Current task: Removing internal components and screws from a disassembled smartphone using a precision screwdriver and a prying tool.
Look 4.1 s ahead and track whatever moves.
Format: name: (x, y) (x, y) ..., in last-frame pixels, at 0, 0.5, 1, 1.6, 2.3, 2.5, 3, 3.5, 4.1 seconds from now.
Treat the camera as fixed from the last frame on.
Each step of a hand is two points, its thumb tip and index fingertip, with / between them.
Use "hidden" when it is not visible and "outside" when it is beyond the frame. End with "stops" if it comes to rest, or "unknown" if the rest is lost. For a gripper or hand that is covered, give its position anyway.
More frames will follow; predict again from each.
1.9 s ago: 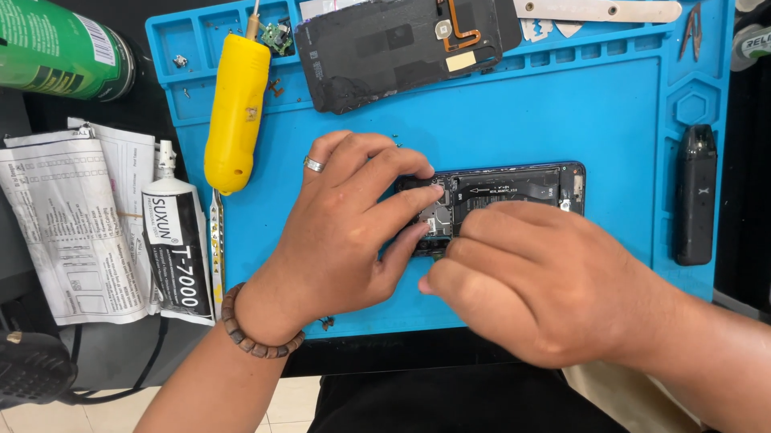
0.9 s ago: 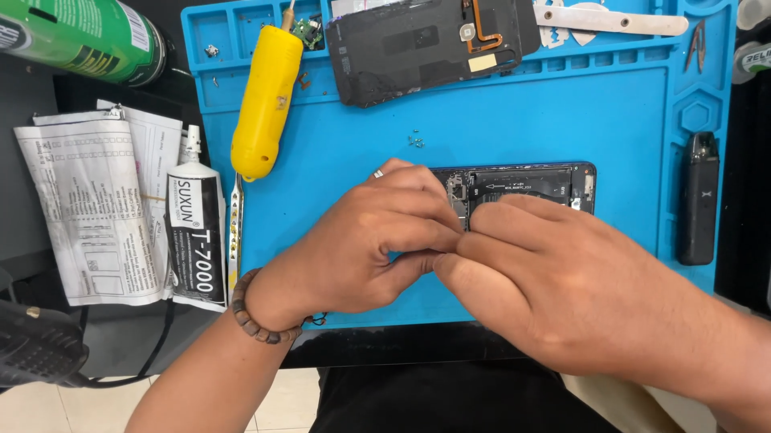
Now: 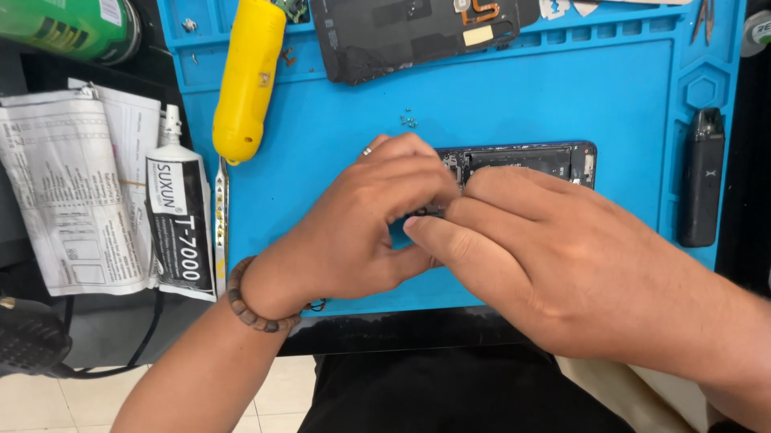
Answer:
left hand: (462, 237)/(457, 211) (466, 245)/(445, 235) (466, 245)/(458, 219) (455, 245)/(456, 244) (418, 216)/(445, 187) (430, 203)/(447, 184) (451, 200)/(466, 188) (446, 211)/(459, 205) (472, 218)/(453, 232)
right hand: (449, 263)/(418, 215) (441, 266)/(440, 231) (446, 263)/(437, 242) (446, 256)/(444, 253) (443, 251)/(466, 237) (465, 256)/(447, 243) (460, 228)/(494, 241) (501, 219)/(480, 226) (526, 170)/(525, 162)

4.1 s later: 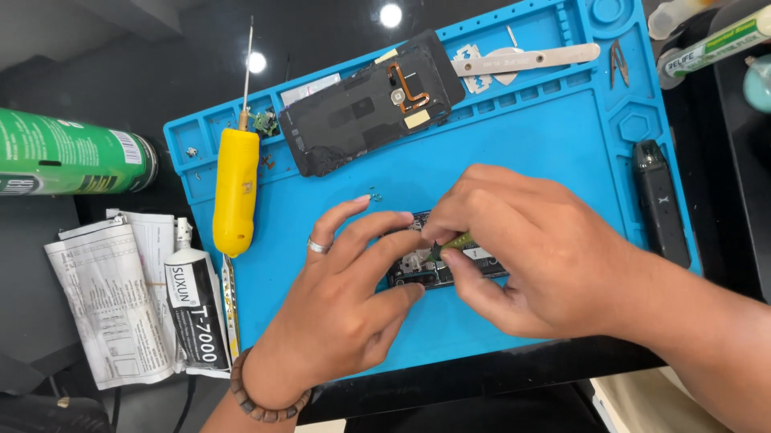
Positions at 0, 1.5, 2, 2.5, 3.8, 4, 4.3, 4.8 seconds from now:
green precision screwdriver: (458, 242) (444, 252) (451, 239) (458, 231) hidden hidden hidden (481, 221)
left hand: (420, 283)/(410, 296) (414, 286)/(393, 289) (417, 285)/(394, 290) (420, 286)/(394, 291) (446, 288)/(430, 290) (450, 288)/(436, 289) (432, 288)/(424, 291) (419, 284)/(415, 292)
right hand: (446, 241)/(439, 238) (423, 260)/(427, 255) (429, 252)/(430, 235) (437, 249)/(437, 234) (480, 205)/(464, 191) (482, 208)/(462, 193) (458, 213)/(454, 197) (456, 212)/(451, 197)

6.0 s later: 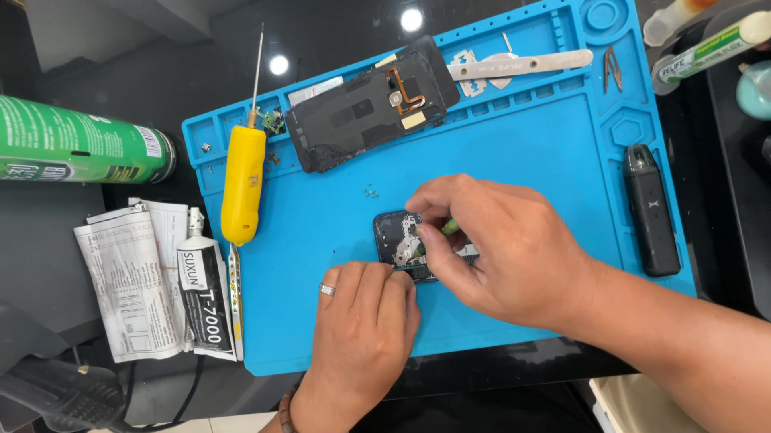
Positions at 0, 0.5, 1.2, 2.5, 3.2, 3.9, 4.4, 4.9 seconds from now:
left hand: (411, 279)/(402, 289) (407, 279)/(403, 288) (406, 289)/(398, 290) (403, 283)/(397, 289) (413, 284)/(407, 287) (398, 279)/(400, 300) (403, 279)/(399, 300) (391, 287)/(383, 294)

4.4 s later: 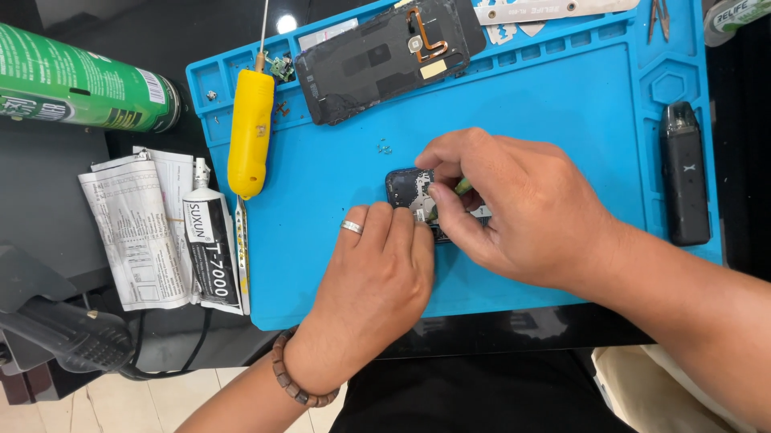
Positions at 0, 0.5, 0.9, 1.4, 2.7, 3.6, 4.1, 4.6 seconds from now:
left hand: (415, 236)/(410, 258) (402, 244)/(393, 250) (411, 254)/(408, 242) (411, 245)/(406, 242) (411, 246)/(409, 242) (422, 243)/(412, 243) (425, 238)/(421, 240) (419, 229)/(416, 242)
right hand: (438, 186)/(434, 164) (436, 190)/(432, 160) (428, 196)/(424, 176) (431, 196)/(432, 180) (431, 185)/(432, 162) (439, 183)/(438, 174) (438, 181)/(437, 162) (439, 180)/(435, 160)

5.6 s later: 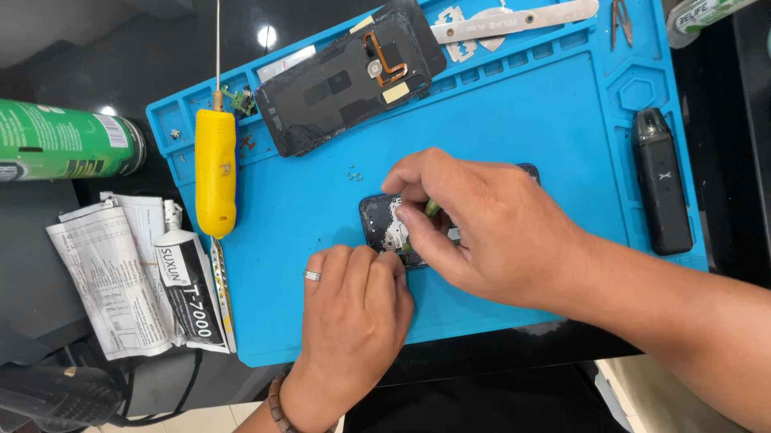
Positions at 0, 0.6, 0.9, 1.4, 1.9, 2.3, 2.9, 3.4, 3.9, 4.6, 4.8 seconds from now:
left hand: (395, 264)/(391, 275) (388, 282)/(385, 277) (391, 286)/(385, 275) (399, 270)/(394, 276) (385, 261)/(391, 285) (386, 272)/(388, 287) (389, 277)/(383, 274) (385, 279)/(377, 253) (382, 271)/(387, 233) (389, 274)/(406, 270) (386, 281)/(403, 290)

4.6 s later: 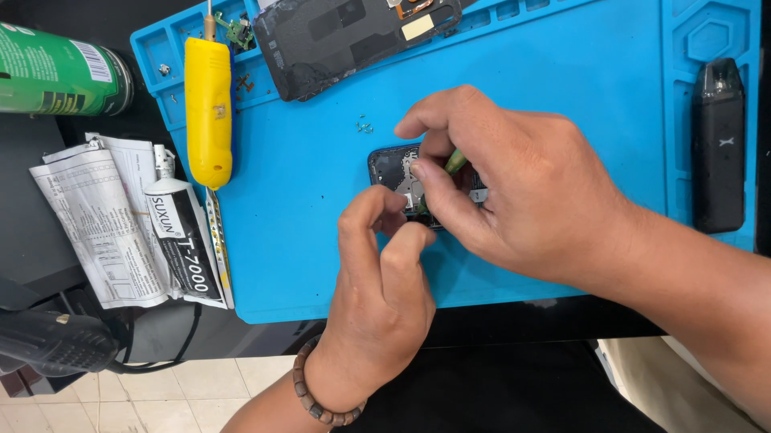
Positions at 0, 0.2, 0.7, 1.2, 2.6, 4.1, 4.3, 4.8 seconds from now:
green precision screwdriver: (455, 161) (452, 159) (448, 165) (450, 173) hidden (347, 292) (348, 269) hidden
left hand: (401, 237)/(422, 233) (397, 244)/(416, 254) (384, 255)/(402, 264) (370, 274)/(382, 274) (336, 260)/(344, 238) (372, 250)/(361, 264) (360, 258)/(360, 248) (327, 267)/(348, 237)
right hand: (420, 163)/(415, 131) (418, 163)/(416, 131) (416, 168)/(412, 134) (418, 178)/(407, 138) (369, 270)/(348, 259) (340, 285)/(321, 280) (329, 285)/(297, 260) (313, 273)/(343, 241)

